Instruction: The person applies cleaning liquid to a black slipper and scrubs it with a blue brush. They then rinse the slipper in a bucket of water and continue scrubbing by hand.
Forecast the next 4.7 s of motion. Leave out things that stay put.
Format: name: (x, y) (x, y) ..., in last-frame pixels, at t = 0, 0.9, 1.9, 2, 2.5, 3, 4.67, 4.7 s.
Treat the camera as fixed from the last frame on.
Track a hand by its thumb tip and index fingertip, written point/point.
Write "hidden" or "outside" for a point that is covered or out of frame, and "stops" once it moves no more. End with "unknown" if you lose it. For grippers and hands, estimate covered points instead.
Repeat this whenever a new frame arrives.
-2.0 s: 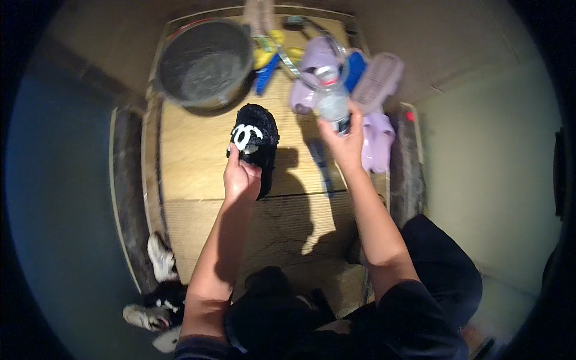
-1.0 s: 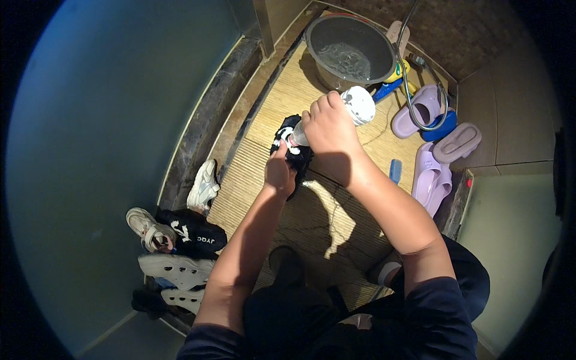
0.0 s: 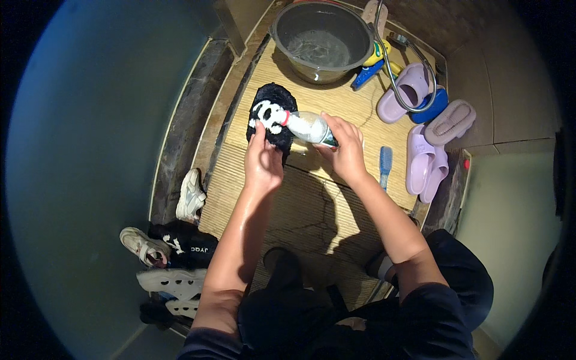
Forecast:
black fuzzy slipper with white logo: (273, 120) (333, 118) (316, 117) (315, 115) (307, 121) (301, 118) (344, 114) (347, 115)
clear plastic bottle with red label: (320, 130) (374, 119) (357, 123) (358, 121) (349, 113) (342, 111) (360, 133) (362, 133)
left hand: (256, 122)/(271, 119) (316, 109)/(327, 109) (300, 111)/(315, 109) (307, 112)/(319, 119) (297, 121)/(310, 117) (294, 120)/(309, 117) (324, 108)/(337, 105) (327, 108)/(340, 105)
right hand: (321, 147)/(324, 116) (389, 123)/(385, 100) (367, 127)/(361, 104) (365, 122)/(360, 102) (335, 109)/(337, 97) (323, 112)/(324, 97) (368, 143)/(379, 118) (371, 144)/(381, 119)

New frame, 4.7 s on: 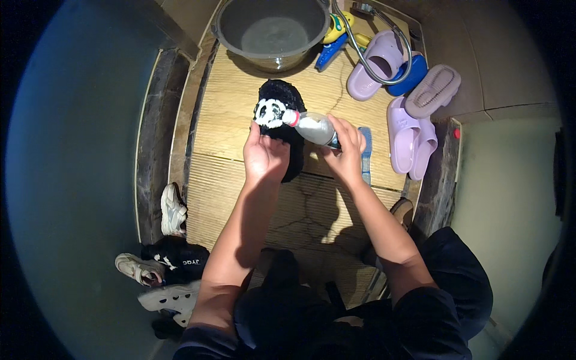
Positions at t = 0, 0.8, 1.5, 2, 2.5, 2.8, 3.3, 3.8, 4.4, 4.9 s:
black fuzzy slipper with white logo: (281, 122) (386, 111) (484, 147) (479, 146) (378, 104) (301, 113) (292, 116) (315, 93) (297, 89) (301, 88)
clear plastic bottle with red label: (322, 130) (438, 135) (471, 158) (471, 159) (479, 162) stops
blue scrub brush: (366, 153) (366, 153) (366, 153) (366, 153) (370, 146) (338, 108) (286, 112) (300, 106) (286, 130) (287, 133)
left hand: (253, 120)/(271, 111) (363, 98)/(380, 95) (481, 133)/(484, 137) (476, 131)/(478, 136) (363, 89)/(374, 88) (275, 104)/(293, 96) (280, 101)/(291, 99) (298, 94)/(309, 85) (279, 95)/(291, 85) (278, 95)/(292, 85)
right hand: (323, 150)/(329, 118) (458, 130)/(475, 137) (496, 150)/(505, 166) (492, 151)/(499, 168) (408, 149)/(414, 148) (365, 121)/(367, 112) (327, 102)/(319, 70) (341, 83)/(333, 75) (315, 95)/(306, 85) (321, 99)/(310, 88)

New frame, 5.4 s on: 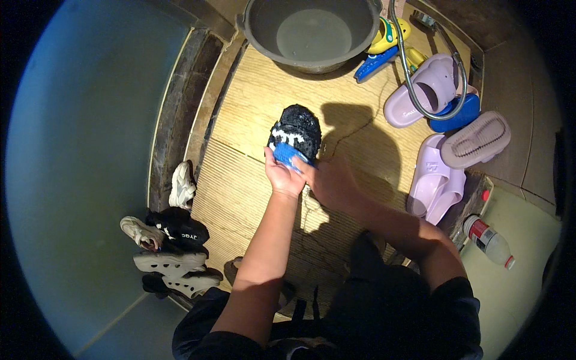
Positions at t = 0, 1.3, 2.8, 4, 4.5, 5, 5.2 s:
black fuzzy slipper with white logo: (293, 139) (276, 138) (284, 138) (289, 141) (282, 143) (283, 145) (279, 146)
blue scrub brush: (294, 160) (267, 121) (300, 137) (288, 105) (292, 120) (306, 154) (280, 122)
left hand: (262, 145)/(288, 131) (241, 147)/(271, 129) (257, 135)/(273, 123) (264, 136)/(280, 125) (256, 137)/(274, 125) (257, 140)/(273, 128) (254, 143)/(271, 130)
right hand: (307, 177)/(300, 160) (281, 135)/(274, 121) (312, 159)/(306, 138) (295, 122)/(292, 103) (296, 141)/(296, 117) (312, 173)/(309, 153) (289, 140)/(286, 122)

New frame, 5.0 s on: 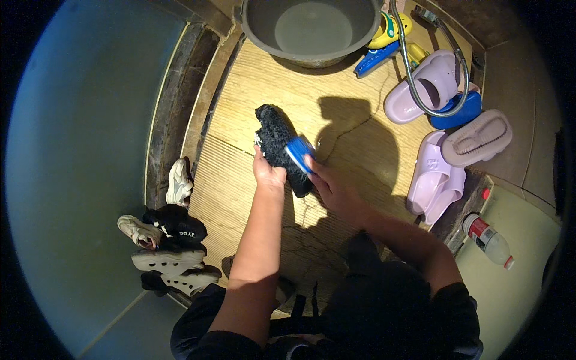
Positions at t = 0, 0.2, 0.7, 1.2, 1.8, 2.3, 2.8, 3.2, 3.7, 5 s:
black fuzzy slipper with white logo: (282, 148) (278, 149) (271, 148) (274, 149) (273, 155) (272, 141) (270, 139) (275, 143) (292, 139) (304, 134)
blue scrub brush: (305, 159) (279, 127) (275, 144) (290, 173) (290, 150) (294, 123) (289, 121) (301, 130) (325, 133) (337, 121)
left hand: (255, 144)/(271, 131) (253, 147)/(269, 133) (247, 148)/(263, 135) (247, 150)/(263, 136) (260, 145)/(272, 145) (260, 134)/(270, 142) (263, 131)/(272, 140) (268, 134)/(275, 144) (283, 129)/(287, 140) (296, 125)/(301, 136)
right hand: (311, 178)/(308, 157) (287, 144)/(284, 126) (286, 163)/(277, 144) (304, 192)/(298, 176) (304, 166)/(296, 148) (313, 143)/(300, 125) (304, 132)/(293, 121) (314, 147)/(305, 133) (329, 150)/(328, 134) (339, 140)/(339, 119)

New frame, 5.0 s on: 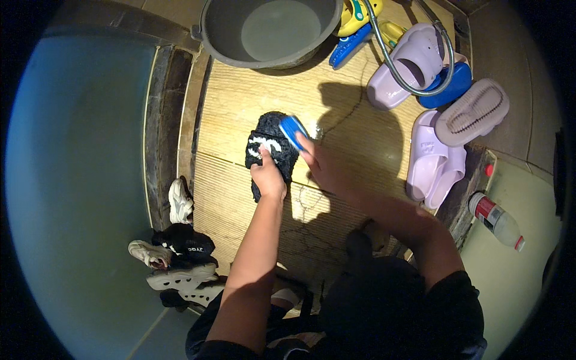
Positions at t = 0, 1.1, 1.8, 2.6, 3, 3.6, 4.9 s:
black fuzzy slipper with white logo: (271, 153) (240, 190) (259, 213) (227, 211) (234, 210) (239, 220) (217, 211)
blue scrub brush: (298, 137) (246, 212) (270, 204) (228, 212) (229, 233) (255, 204) (203, 212)
left hand: (260, 146)/(269, 154) (216, 186)/(236, 175) (223, 208)/(254, 193) (241, 218)/(245, 213) (249, 222)/(252, 218) (258, 227)/(256, 219) (235, 211)/(234, 199)
right hand: (303, 156)/(299, 135) (263, 227)/(252, 212) (286, 220)/(279, 205) (247, 226)/(236, 209) (249, 243)/(237, 230) (275, 219)/(263, 199) (215, 214)/(206, 212)

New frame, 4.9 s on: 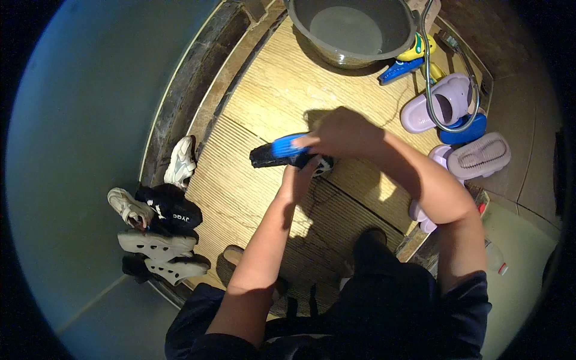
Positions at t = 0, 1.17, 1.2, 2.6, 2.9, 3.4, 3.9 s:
black fuzzy slipper with white logo: (290, 157) (339, 145) (342, 144) (364, 124) (359, 119) (334, 109) (337, 105)
blue scrub brush: (297, 144) (375, 116) (374, 121) (402, 109) (391, 119) (370, 103) (378, 104)
left hand: (317, 160)/(315, 148) (346, 139)/(353, 150) (348, 139)/(356, 148) (365, 117)/(367, 129) (371, 117)/(362, 118) (343, 106)/(334, 107) (345, 100)/(337, 104)
right hand: (314, 148)/(300, 145) (380, 142)/(373, 123) (376, 149)/(368, 129) (409, 119)/(402, 106) (402, 139)/(394, 120) (384, 122)/(376, 104) (383, 119)/(380, 103)

